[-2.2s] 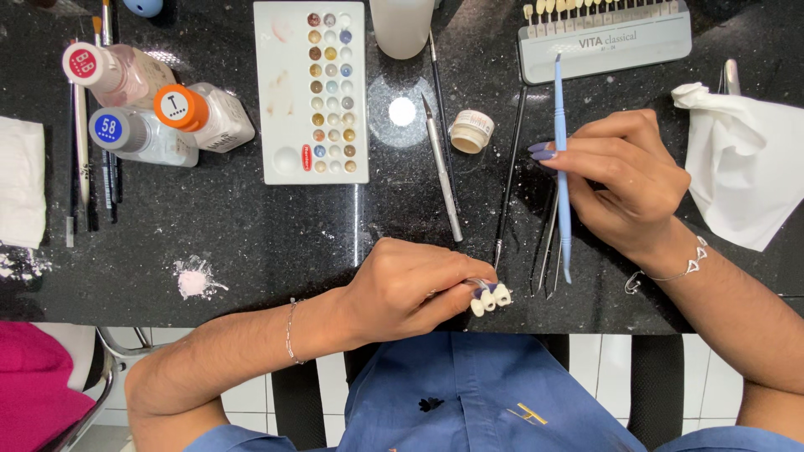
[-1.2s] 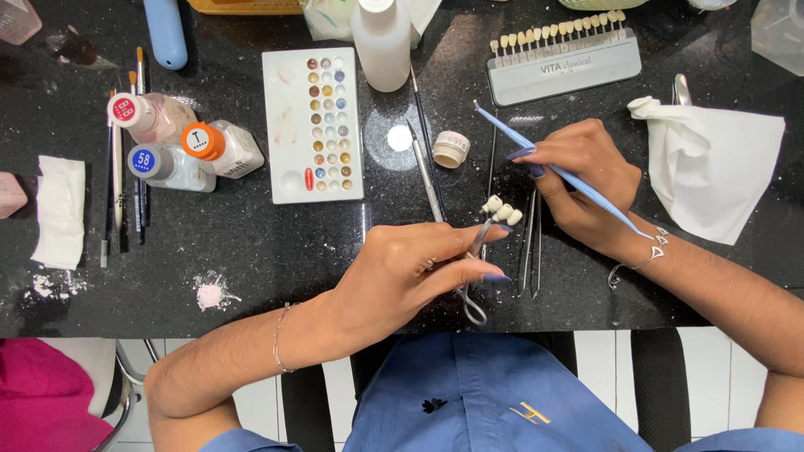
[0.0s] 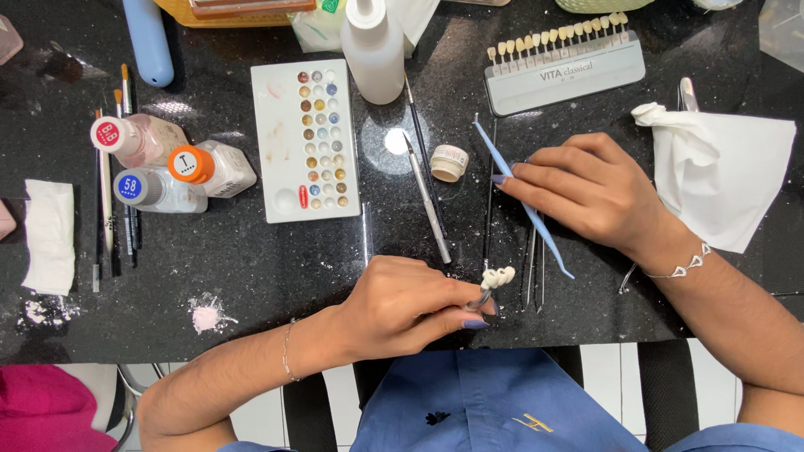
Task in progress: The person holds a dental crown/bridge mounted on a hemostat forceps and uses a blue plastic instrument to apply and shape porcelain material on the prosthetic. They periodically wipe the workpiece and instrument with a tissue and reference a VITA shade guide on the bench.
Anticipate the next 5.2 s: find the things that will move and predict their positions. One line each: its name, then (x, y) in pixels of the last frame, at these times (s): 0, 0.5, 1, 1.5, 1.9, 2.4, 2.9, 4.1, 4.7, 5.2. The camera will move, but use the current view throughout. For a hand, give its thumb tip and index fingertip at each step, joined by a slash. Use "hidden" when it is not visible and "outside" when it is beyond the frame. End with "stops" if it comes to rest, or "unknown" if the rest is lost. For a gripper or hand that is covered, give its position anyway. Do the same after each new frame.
hemostat forceps with dental bridge: (481, 301) (470, 323) (469, 288) (460, 286) (457, 301) (474, 316) (470, 323) (479, 362) (478, 371) (484, 393)
blue plastic dental instrument: (523, 200) (532, 149) (501, 230) stops
long angled-tip metal tweezers: (535, 256) (535, 256) (535, 256) (531, 261) (525, 278) (524, 298) (492, 313) (492, 337) (491, 339) (495, 354)
left hand: (475, 321)/(482, 304) (482, 333)/(476, 313) (481, 305)/(481, 285) (464, 301)/(481, 277) (458, 315)/(477, 288) (473, 335)/(488, 312) (458, 338)/(482, 308) (455, 369)/(481, 352) (457, 378)/(480, 364) (459, 395)/(481, 392)
right hand: (530, 189)/(509, 178) (544, 157)/(528, 140) (584, 213)/(559, 202) (572, 239)/(568, 231) (563, 285)/(553, 272) (564, 307)/(561, 297) (545, 302)/(550, 297) (509, 321)/(502, 304) (507, 326)/(504, 309) (519, 337)/(517, 313)

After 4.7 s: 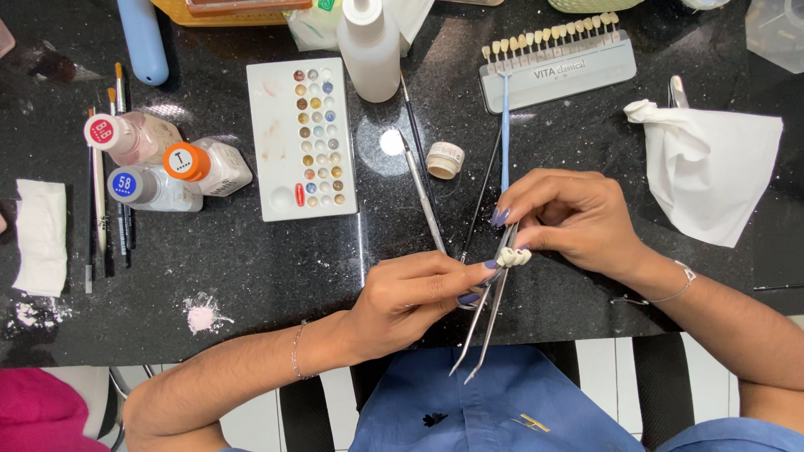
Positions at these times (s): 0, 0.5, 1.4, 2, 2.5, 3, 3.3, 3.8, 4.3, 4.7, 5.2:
hemostat forceps with dental bridge: (485, 281) (492, 306) (477, 297) (479, 302) (477, 304) (478, 306) (478, 308) (482, 309) (479, 305) (476, 304) (480, 314)
long angled-tip metal tweezers: (492, 295) (497, 312) (485, 320) (486, 326) (489, 316) (485, 325) (491, 315) (477, 347) (482, 332) stops
left hand: (460, 295)/(488, 268) (463, 314)/(489, 300) (463, 314)/(486, 283) (467, 319)/(490, 292) (465, 321)/(485, 293) (467, 320)/(485, 293) (465, 324)/(486, 294) (464, 322)/(488, 294) (462, 321)/(486, 292) (461, 319)/(483, 292) (459, 326)/(483, 304)
right hand: (516, 241)/(513, 222) (530, 251)/(528, 224) (526, 241)/(518, 227) (524, 248)/(516, 235) (525, 239)/(516, 224) (522, 252)/(514, 235) (527, 238)/(523, 223) (519, 270)/(513, 254) (520, 255)/(518, 239) (518, 250)/(516, 235) (524, 257)/(524, 239)

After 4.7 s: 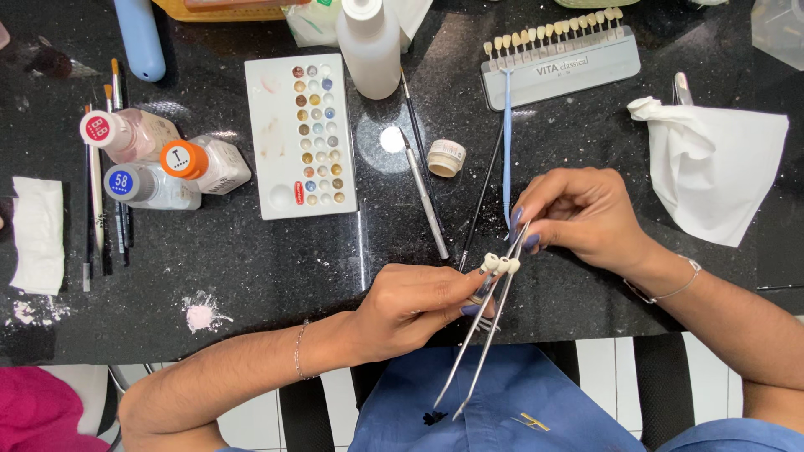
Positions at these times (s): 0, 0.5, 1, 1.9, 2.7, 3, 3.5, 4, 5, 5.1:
hemostat forceps with dental bridge: (484, 289) (488, 299) (486, 307) (485, 310) (474, 300) (465, 293) (470, 296) (471, 294) (457, 305) (450, 296)
long angled-tip metal tweezers: (490, 314) (495, 317) (487, 329) (480, 346) (470, 340) (467, 322) (472, 342) (473, 333) (467, 327) (468, 315)
left hand: (467, 305)/(492, 275) (465, 312)/(491, 288) (465, 318)/(485, 297) (466, 318)/(487, 300) (467, 319)/(489, 283) (462, 310)/(484, 263) (465, 314)/(485, 277) (466, 314)/(488, 274) (460, 316)/(476, 297) (462, 310)/(475, 289)
right hand: (527, 234)/(525, 218) (534, 241)/(533, 222) (526, 248)/(525, 232) (522, 265)/(518, 248) (526, 261)/(522, 246) (516, 243)/(511, 229) (513, 257)/(504, 242) (515, 253)/(508, 237) (532, 270)/(541, 255) (533, 259)/(541, 244)

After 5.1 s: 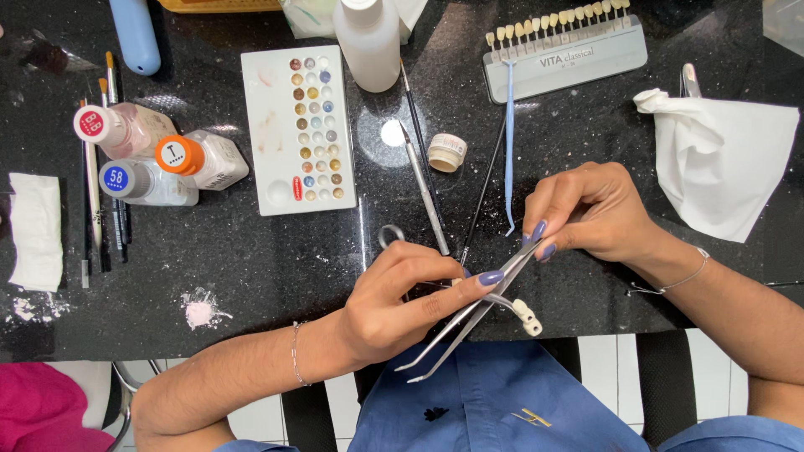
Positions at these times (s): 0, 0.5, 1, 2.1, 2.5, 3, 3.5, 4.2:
hemostat forceps with dental bridge: (460, 288) (464, 254) (462, 251) (457, 244) (463, 248) (458, 242) (454, 239) (460, 248)
long angled-tip metal tweezers: (477, 308) (481, 236) (467, 251) (460, 226) (448, 243) (441, 224) (447, 225) (445, 234)
left hand: (472, 302)/(487, 280) (455, 271)/(474, 223) (458, 261)/(474, 210) (452, 254)/(471, 200) (458, 263)/(479, 207) (450, 243)/(480, 249) (446, 246)/(476, 202) (458, 262)/(483, 215)
right hand: (545, 249)/(554, 233) (552, 191)/(557, 182) (530, 196)/(524, 192) (532, 182)/(533, 182) (522, 199)/(526, 201) (523, 192)/(527, 194) (528, 193)/(531, 194) (529, 200)/(535, 201)

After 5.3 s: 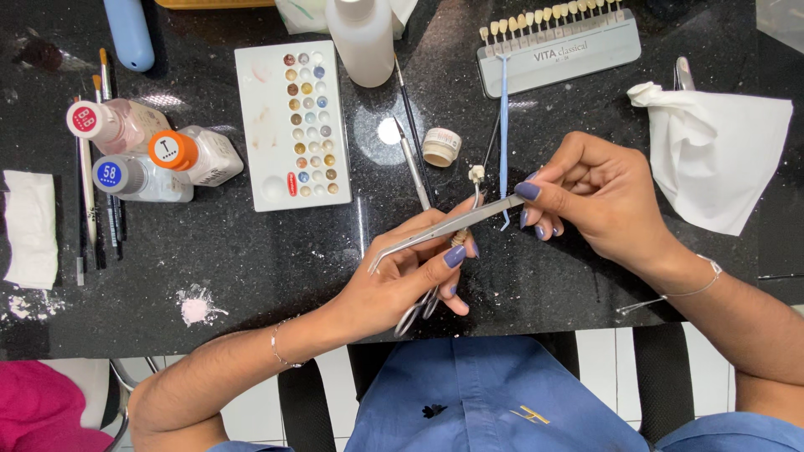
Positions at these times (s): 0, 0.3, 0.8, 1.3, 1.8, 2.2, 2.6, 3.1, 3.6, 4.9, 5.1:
hemostat forceps with dental bridge: (457, 240) (433, 234) (432, 225) (442, 231) (447, 243) (448, 252) (445, 255) (445, 231) stops
long angled-tip metal tweezers: (448, 226) (545, 224) (531, 239) (550, 260) (549, 269) stops
white tissue with twisted corner: (711, 151) (711, 151) (711, 151) (711, 151) (703, 190) (671, 205) (619, 189) (575, 233) (572, 242) (562, 276) (571, 268)
left hand: (457, 255)/(476, 197) (434, 253)/(452, 183) (431, 234)/(450, 179) (440, 241)/(461, 187) (449, 255)/(468, 203) (450, 263)/(472, 212) (446, 265)/(470, 214) (447, 239)/(471, 197) stops
right hand: (536, 190)/(545, 187) (604, 146)/(604, 151) (559, 179)/(550, 177) (553, 194)/(558, 183) (678, 139)/(706, 90) (667, 130)/(692, 107) (619, 138)/(599, 131) (550, 191)/(531, 159) (533, 200)/(520, 183) (546, 211)/(540, 210) (555, 214)/(535, 215)

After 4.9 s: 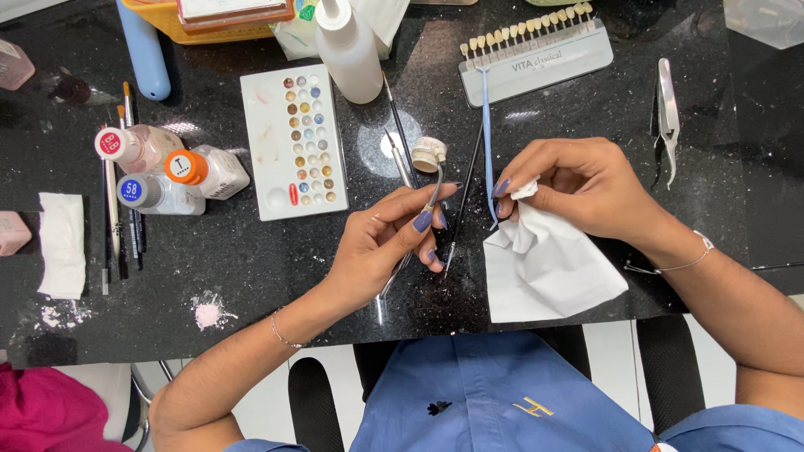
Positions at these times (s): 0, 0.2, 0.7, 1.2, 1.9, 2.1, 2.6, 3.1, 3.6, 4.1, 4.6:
hemostat forceps with dental bridge: (425, 215) (425, 215) (425, 213) (426, 213) (433, 229) (436, 232) (443, 235) (443, 242) (465, 265) stops
white tissue with twisted corner: (546, 261) (556, 254) (572, 244) (570, 241) (561, 234) (569, 252) (558, 256) (531, 268) (499, 256) (507, 266) (503, 244)
left hand: (427, 224)/(450, 188) (427, 224)/(450, 188) (427, 220)/(450, 185) (427, 222)/(450, 186) (428, 234)/(448, 214) (430, 235)/(452, 219) (434, 238)/(458, 229) (437, 249)/(454, 235) (457, 270)/(475, 258) (453, 267)/(468, 254) (458, 273)/(471, 258)
right hand: (521, 196)/(514, 194) (532, 200)/(512, 200) (528, 181)/(511, 175) (522, 197)/(505, 189) (527, 183)/(511, 166) (534, 195)/(528, 186) (529, 190)/(500, 189) (505, 221)/(493, 207) (497, 241)/(499, 217) (508, 239)/(496, 224) (503, 249)/(499, 214)

